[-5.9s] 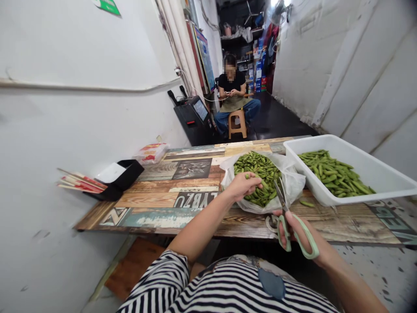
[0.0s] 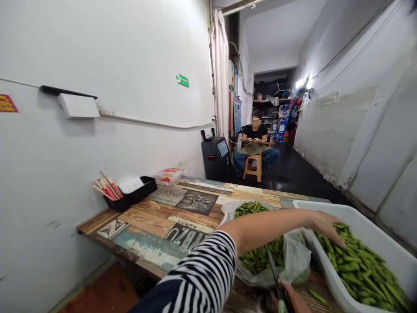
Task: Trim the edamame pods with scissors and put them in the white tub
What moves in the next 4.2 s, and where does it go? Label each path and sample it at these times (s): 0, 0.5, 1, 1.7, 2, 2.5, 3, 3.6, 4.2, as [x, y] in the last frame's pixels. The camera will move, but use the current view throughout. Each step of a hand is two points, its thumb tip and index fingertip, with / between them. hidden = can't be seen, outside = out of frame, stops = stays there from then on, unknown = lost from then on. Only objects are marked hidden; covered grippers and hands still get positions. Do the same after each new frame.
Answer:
scissors with pale green handles: hidden [280, 292] [290, 282] [284, 297] [271, 287] [275, 287] [270, 291] [264, 295] [265, 293]
plastic bag of edamame pods: [264, 247] [257, 238] [256, 243] [247, 243] [253, 246] stops
left hand: [349, 246]/[345, 224] [241, 218]/[235, 200] [235, 231]/[232, 227] [219, 237]/[219, 218] [240, 248]/[240, 248] [247, 237]/[249, 240] [250, 245]/[249, 252] [255, 251]/[252, 259] [255, 249]/[244, 247]

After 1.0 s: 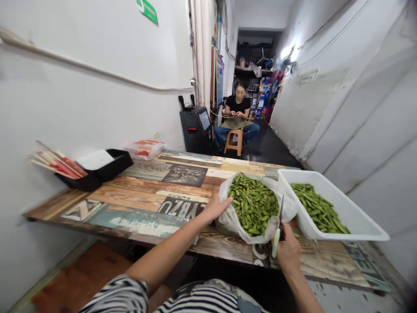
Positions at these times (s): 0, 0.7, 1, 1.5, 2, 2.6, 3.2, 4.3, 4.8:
scissors with pale green handles: [278, 229] [279, 239] [275, 235] [275, 234] [270, 237] [265, 241] [267, 240] [273, 241] [267, 245]
left hand: [233, 198]/[228, 195] [221, 205]/[218, 188] [239, 211]/[238, 211] [248, 202]/[249, 204] [253, 207]/[251, 213] [257, 211]/[254, 218] [258, 210]/[246, 210] [237, 200]/[240, 200] [248, 226]/[240, 219]
right hand: [276, 230]/[279, 220] [272, 245]/[273, 234] [265, 238]/[260, 226] [264, 234]/[262, 226] unknown

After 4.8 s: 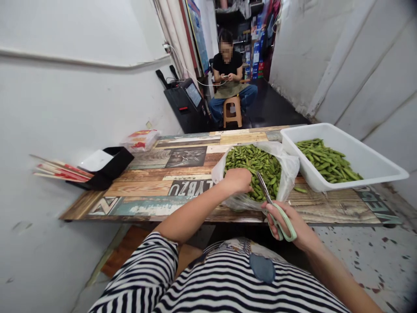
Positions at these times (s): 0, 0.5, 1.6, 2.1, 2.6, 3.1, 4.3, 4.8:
scissors with pale green handles: [272, 205] [272, 203] [273, 198] [267, 201] [273, 203] [269, 204] [264, 198] [274, 202]
handful of green edamame pods: hidden hidden [238, 165] [241, 174] [242, 174] [242, 173] [246, 174] [236, 171]
left hand: [252, 192]/[243, 187] [248, 181]/[248, 181] [253, 166]/[247, 167] [253, 173]/[247, 174] [241, 181]/[238, 180] [252, 178]/[249, 176] [260, 171]/[249, 177] [240, 173]/[244, 173]
right hand: [266, 205]/[269, 217] [267, 203]/[265, 210] [267, 198]/[261, 201] [260, 198]/[262, 210] [269, 200]/[264, 207] [263, 205]/[260, 208] [261, 197]/[257, 209] [272, 198]/[263, 204]

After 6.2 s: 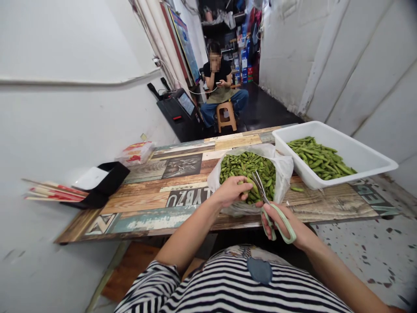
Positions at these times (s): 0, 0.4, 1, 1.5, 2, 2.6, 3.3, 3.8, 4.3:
handful of green edamame pods: [248, 182] [239, 182] [243, 184] [239, 176] [240, 180] [244, 180] [248, 180] [244, 177] [246, 177]
left hand: [255, 184]/[252, 188] [254, 185]/[249, 184] [254, 190]/[251, 190] [254, 178]/[246, 179] [253, 179]/[245, 181] [249, 180]/[245, 182] [259, 184]/[258, 185] [256, 177]/[252, 178] [258, 177]/[252, 178]
right hand: [263, 204]/[258, 210] [261, 210]/[258, 208] [261, 212]/[260, 213] [264, 205]/[259, 208] [258, 207]/[262, 219] [265, 204]/[267, 217] [267, 209]/[266, 216] [268, 202]/[261, 209] [265, 200]/[259, 207]

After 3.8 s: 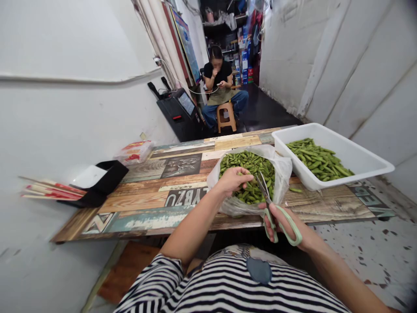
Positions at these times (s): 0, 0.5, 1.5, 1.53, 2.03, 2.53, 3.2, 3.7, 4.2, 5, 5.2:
scissors with pale green handles: [270, 204] [268, 203] [272, 208] [271, 208] [270, 207] [270, 206] [267, 205] [285, 209] [274, 209] [269, 204] [264, 203]
handful of green edamame pods: [244, 177] [245, 178] [236, 175] [236, 175] [238, 168] [237, 170] [241, 166] hidden hidden hidden hidden
left hand: [255, 177]/[251, 178] [257, 177]/[251, 179] [236, 176]/[240, 177] [236, 177]/[241, 177] [248, 174]/[246, 175] [252, 170]/[246, 174] [255, 167]/[253, 167] [292, 142]/[294, 139] [243, 189]/[246, 187] [250, 180]/[245, 183] [252, 183]/[247, 190]
right hand: [267, 203]/[260, 209] [264, 201]/[258, 207] [266, 206]/[269, 219] [266, 207]/[269, 219] [264, 208]/[262, 213] [263, 207]/[259, 211] [260, 204]/[263, 216] [281, 207]/[274, 213] [270, 209]/[266, 214] [262, 206]/[258, 208] [257, 205]/[255, 209]

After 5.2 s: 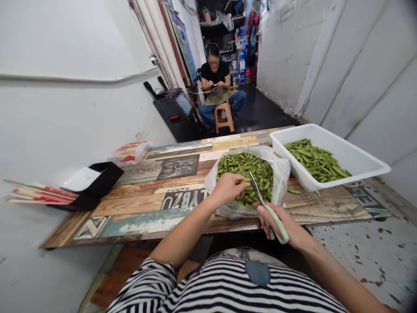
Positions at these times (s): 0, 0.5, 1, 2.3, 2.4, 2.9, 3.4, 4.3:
handful of green edamame pods: [245, 181] [226, 167] hidden [244, 180] [245, 182] [240, 179] stops
left hand: [251, 184]/[246, 192] [230, 165]/[233, 166] [229, 178]/[233, 177] [251, 178]/[244, 180] [251, 177]/[244, 180] [241, 175]/[237, 177] [230, 178]/[232, 177] [250, 187]/[247, 187]
right hand: [256, 207]/[254, 211] [262, 206]/[265, 216] [261, 209]/[259, 212] [261, 205]/[261, 222] [260, 205]/[262, 224] [256, 207]/[260, 219] [259, 207]/[263, 220] [255, 212]/[258, 219]

